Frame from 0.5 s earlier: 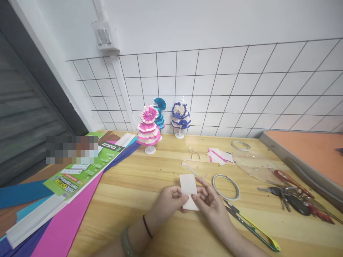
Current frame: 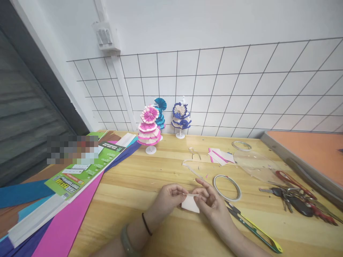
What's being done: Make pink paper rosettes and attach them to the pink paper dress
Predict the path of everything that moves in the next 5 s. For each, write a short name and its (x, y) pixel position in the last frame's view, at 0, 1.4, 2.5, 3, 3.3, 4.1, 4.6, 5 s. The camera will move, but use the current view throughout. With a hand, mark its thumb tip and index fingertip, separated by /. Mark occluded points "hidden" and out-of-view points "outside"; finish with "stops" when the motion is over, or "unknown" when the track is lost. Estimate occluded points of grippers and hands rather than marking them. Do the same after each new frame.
pale pink crepe paper strip: (190, 203) (186, 192) (180, 189) (179, 194) (173, 196) (172, 191) (171, 189) (175, 194)
left hand: (190, 196)/(187, 196) (189, 193)/(191, 190) (177, 177)/(178, 181) (174, 175)/(175, 180) (165, 170)/(167, 172) (165, 170)/(170, 171) (164, 170)/(164, 168) (176, 177)/(174, 173)
right hand: (195, 194)/(196, 180) (194, 195)/(191, 188) (190, 206)/(188, 212) (188, 207)/(183, 204) (185, 213)/(181, 215) (184, 208)/(181, 197) (184, 213)/(183, 216) (190, 222)/(183, 224)

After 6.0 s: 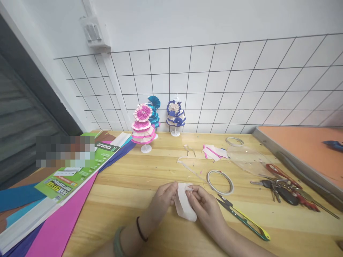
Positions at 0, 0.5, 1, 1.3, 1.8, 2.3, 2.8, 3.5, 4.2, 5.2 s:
pale pink crepe paper strip: (185, 202) (182, 201) (183, 206) (182, 207) (184, 206) (191, 193) (192, 193) (191, 197) (195, 196) (185, 208)
left hand: (179, 183)/(185, 194) (184, 188)/(185, 193) (187, 192)/(187, 198) (186, 191)/(186, 197) (187, 192)/(187, 194) (194, 216)/(195, 205) (188, 201)/(191, 205) (189, 205)/(191, 204) (191, 207)/(187, 195) (194, 213)/(193, 202)
right hand: (187, 193)/(185, 195) (189, 192)/(188, 192) (187, 193)/(185, 196) (188, 192)/(186, 195) (189, 189)/(187, 194) (198, 177)/(194, 183) (196, 177)/(195, 185) (191, 184)/(191, 192) (196, 177)/(195, 185) (190, 189)/(189, 195)

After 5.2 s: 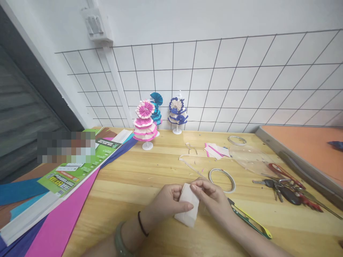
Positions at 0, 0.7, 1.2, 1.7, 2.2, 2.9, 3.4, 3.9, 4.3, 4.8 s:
pale pink crepe paper strip: (188, 205) (187, 202) (186, 195) (186, 198) (187, 201) (187, 201) (183, 199) (185, 193) stops
left hand: (196, 210)/(195, 199) (194, 205)/(194, 198) (190, 195)/(190, 190) (186, 189)/(184, 187) (186, 189)/(183, 188) (181, 184)/(182, 188) (185, 190)/(178, 187) (184, 187)/(179, 178) (187, 189)/(183, 191) (186, 189)/(182, 186)
right hand: (192, 186)/(191, 192) (192, 183)/(186, 183) (188, 190)/(191, 195) (189, 188)/(188, 189) (192, 188)/(191, 191) (193, 189)/(191, 192) (193, 186)/(187, 184) (188, 188)/(192, 196) (188, 190)/(190, 192) (189, 189)/(190, 190)

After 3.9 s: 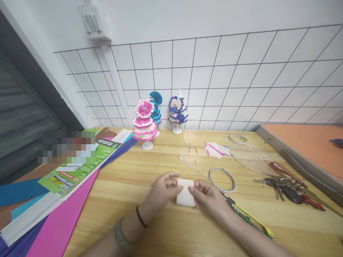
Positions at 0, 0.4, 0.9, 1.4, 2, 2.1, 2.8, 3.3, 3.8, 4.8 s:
pale pink crepe paper strip: (185, 193) (186, 191) (187, 193) (187, 194) (187, 194) (186, 193) (188, 193) (188, 199) (187, 192) (189, 197)
left hand: (184, 187)/(179, 177) (187, 189)/(183, 190) (186, 188)/(182, 185) (183, 189)/(183, 190) (186, 192)/(184, 189) (187, 193)/(184, 187) (187, 195)/(182, 176) (190, 200)/(186, 180) (189, 194)/(185, 186) (193, 204)/(186, 194)

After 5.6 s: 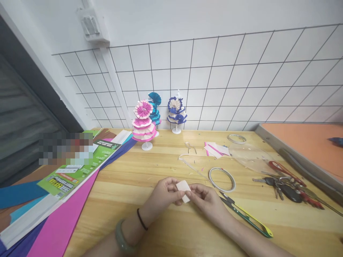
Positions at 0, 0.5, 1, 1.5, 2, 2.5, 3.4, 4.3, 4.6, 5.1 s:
pale pink crepe paper strip: (184, 191) (183, 190) (184, 197) (175, 181) (174, 178) (175, 178) (178, 182) (174, 177) (174, 180) (175, 182)
yellow and green thread snips: (245, 214) (245, 214) (245, 214) (245, 214) (237, 213) (214, 200) (192, 172) (191, 176) stops
left hand: (187, 193)/(182, 188) (185, 186)/(182, 191) (188, 194)/(184, 196) (179, 180)/(175, 182) (175, 177)/(174, 176) (176, 178)/(175, 178) (181, 181)/(179, 182) (178, 179)/(175, 175) (181, 182)/(179, 180) (177, 176)/(176, 181)
right hand: (187, 190)/(183, 194) (188, 189)/(187, 195) (188, 189)/(184, 191) (210, 173)/(206, 173) (245, 220)/(236, 218) (206, 185)/(200, 192) (179, 173)/(182, 180) (177, 179)/(181, 185) (180, 176)/(182, 183) (180, 177)/(181, 183)

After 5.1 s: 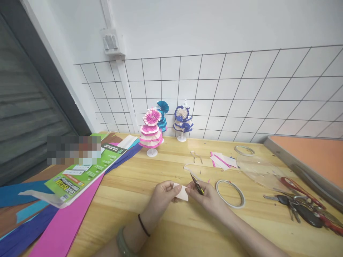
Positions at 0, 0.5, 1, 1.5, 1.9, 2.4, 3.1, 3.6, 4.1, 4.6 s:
pale pink crepe paper strip: (181, 192) (182, 190) (180, 189) (181, 189) (177, 186) (177, 187) (180, 189) stops
yellow and green thread snips: (199, 187) (199, 186) (198, 187) (198, 188) (195, 194) (191, 199) (190, 204) (189, 203) (189, 200) (189, 200)
left hand: (184, 186)/(183, 191) (187, 190)/(181, 192) (188, 193)/(183, 190) (189, 193)/(185, 191) (183, 187)/(181, 186) (181, 187)/(181, 186) (184, 189)/(186, 189) (184, 190)/(185, 190) stops
right hand: (187, 187)/(187, 194) (186, 185)/(191, 195) (187, 186)/(188, 194) (186, 187)/(187, 195) (192, 181)/(189, 195) (187, 187)/(190, 202) (189, 186)/(190, 210) (188, 187)/(190, 210) (188, 188)/(189, 207) (187, 189)/(189, 206)

